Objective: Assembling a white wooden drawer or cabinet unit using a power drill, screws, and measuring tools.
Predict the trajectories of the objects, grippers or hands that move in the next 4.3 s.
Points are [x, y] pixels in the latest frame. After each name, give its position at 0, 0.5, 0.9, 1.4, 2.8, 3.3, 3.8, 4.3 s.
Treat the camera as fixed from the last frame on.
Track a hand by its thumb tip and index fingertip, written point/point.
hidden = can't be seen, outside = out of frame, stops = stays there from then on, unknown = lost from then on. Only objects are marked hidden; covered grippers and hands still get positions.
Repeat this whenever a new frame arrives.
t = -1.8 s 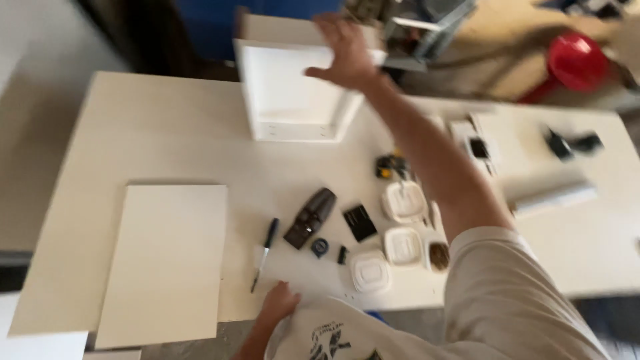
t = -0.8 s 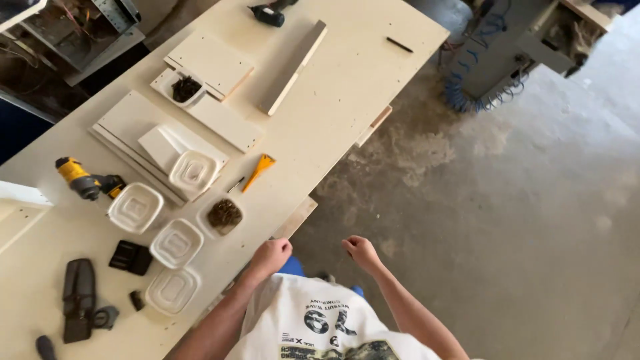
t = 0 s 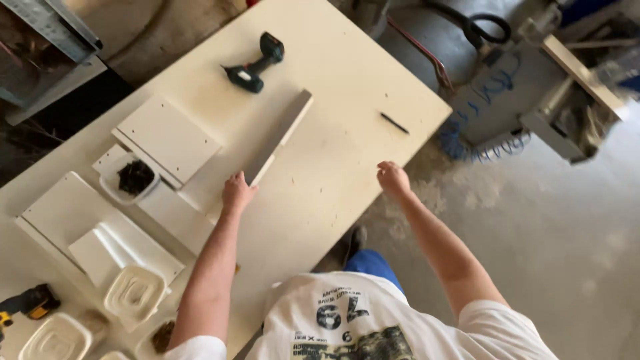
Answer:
long grey metal bar: [277, 140] [311, 126] [348, 51] [323, 37] [333, 32] stops
black pen: [394, 123] [386, 109] [356, 61] [335, 32] [313, 45] stops
open tub of black screws: [133, 177] [133, 177] [133, 177] [133, 177] [133, 177] [133, 177] [133, 177] [146, 168]
left hand: [254, 186]/[240, 174] [319, 164]/[304, 159] [379, 81]/[368, 80] [321, 165]/[301, 160] [314, 192]/[298, 195] [197, 258]/[183, 261] [151, 276]/[106, 278] [144, 181]/[144, 186]
right hand: [378, 170]/[378, 164] [388, 120]/[389, 116] [349, 75]/[354, 63] [337, 48]/[332, 34] [341, 198]/[343, 196] [342, 185]/[346, 186] [304, 214]/[311, 214] [295, 227]/[302, 229]

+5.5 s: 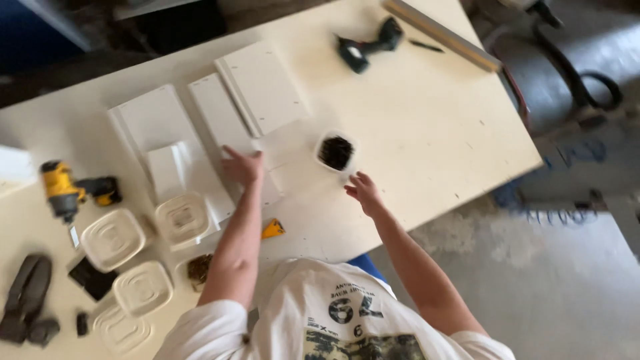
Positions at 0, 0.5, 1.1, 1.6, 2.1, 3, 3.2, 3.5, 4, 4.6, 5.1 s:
narrow white drilled board: [232, 138] [368, 178] [388, 191] [392, 196] stops
handful of black screws: hidden hidden hidden hidden hidden [330, 142] [332, 144] [352, 173] [324, 199] [312, 209] [319, 216]
left hand: [258, 154]/[223, 147] [355, 213]/[358, 181] [384, 218]/[394, 192] [360, 173]/[361, 168] [339, 159]/[339, 152] [335, 146]/[333, 140] [339, 144]/[335, 141] [360, 176]/[357, 174] [333, 201]/[330, 200] [319, 210]/[318, 208] [322, 209]/[322, 214]
right hand: [352, 177]/[359, 174] [404, 184]/[396, 180] [424, 192]/[421, 205] [425, 198]/[421, 208] [413, 214]/[409, 221] [400, 207]/[398, 213] [394, 202]/[392, 204] [371, 177]/[369, 167] [347, 216]/[346, 206] [334, 216]/[336, 216] [330, 225]/[329, 213]

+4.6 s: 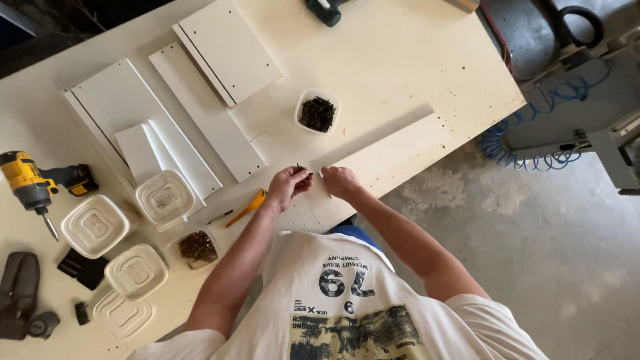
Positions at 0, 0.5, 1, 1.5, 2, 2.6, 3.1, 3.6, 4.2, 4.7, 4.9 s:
handful of black screws: [301, 172] [309, 178] [312, 181] [307, 177] [321, 156] [387, 151] [391, 145] [397, 140] hidden hidden hidden
left hand: [308, 172]/[307, 171] [311, 171]/[312, 176] [323, 183]/[320, 185] [314, 178]/[312, 179] [330, 155]/[328, 156] [393, 148]/[394, 153] [397, 148]/[397, 147] [408, 145]/[403, 138] [419, 141]/[413, 145] [374, 174]/[370, 155] [369, 185]/[370, 153]
right hand: [324, 178]/[327, 178] [321, 185]/[319, 173] [331, 186]/[331, 180] [331, 193]/[332, 189] [338, 177]/[343, 174] [414, 146]/[415, 140] [438, 118]/[438, 117] [436, 112]/[441, 123] [435, 144]/[435, 138] [444, 125]/[446, 124] [443, 124]/[448, 126]

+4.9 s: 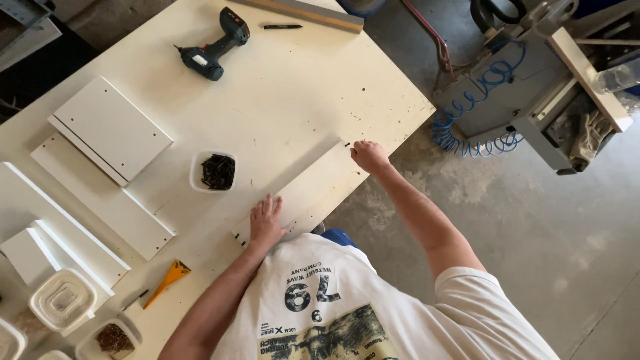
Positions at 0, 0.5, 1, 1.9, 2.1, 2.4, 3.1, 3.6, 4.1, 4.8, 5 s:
open tub of black screws: [216, 171] [216, 171] [216, 171] [200, 174] [190, 180] [191, 180] [191, 180] [191, 180] [193, 181] [333, 176] [325, 199]
narrow white drilled board: [300, 195] [300, 193] [302, 192] [298, 193] [290, 192] [288, 193] [219, 154] [115, 152] [109, 160] stops
narrow white drilled board: [102, 197] [102, 197] [102, 197] [102, 197] [102, 197] [105, 192] [77, 231] [69, 287] [83, 264] [249, 190] [274, 176]
left hand: [286, 231]/[280, 199] [284, 231]/[281, 199] [285, 231]/[281, 199] [191, 190]/[194, 190] [189, 195]/[193, 197] [148, 206]/[111, 219] [132, 258]/[82, 259] [139, 333]/[86, 337] [138, 317]/[87, 314] [246, 231]/[234, 201] [264, 217]/[257, 189]
right hand: [351, 152]/[358, 152] [346, 147]/[351, 143] [342, 145]/[354, 139] [305, 210]/[277, 193] [301, 201]/[271, 195] [299, 199]/[269, 195] [236, 156]/[204, 163] [137, 149]/[106, 164] [177, 155]/[187, 145] [355, 177]/[353, 174] [349, 198]/[345, 195]

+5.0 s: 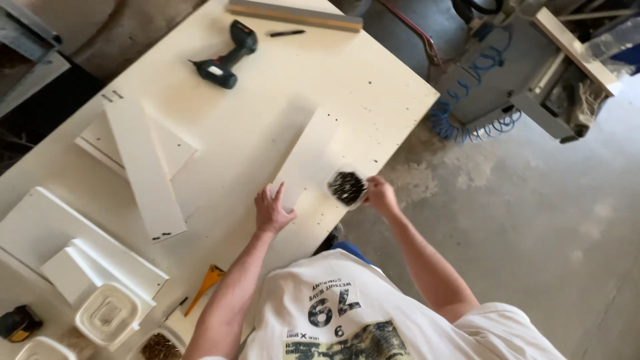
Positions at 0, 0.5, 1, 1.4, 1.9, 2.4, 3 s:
open tub of black screws: [347, 187] [333, 199] [327, 200] stops
left hand: [291, 211]/[283, 183] [298, 206]/[292, 186] [320, 214]/[317, 209] [318, 214]/[317, 213] [313, 195]/[315, 190] [326, 188]/[332, 186] [328, 180]/[334, 184]
right hand: [370, 183]/[366, 181] [346, 200]/[345, 191] [334, 213]/[324, 205] [324, 208]/[325, 203] [327, 194]/[326, 190] [335, 197]/[331, 190] [346, 185]/[343, 177]

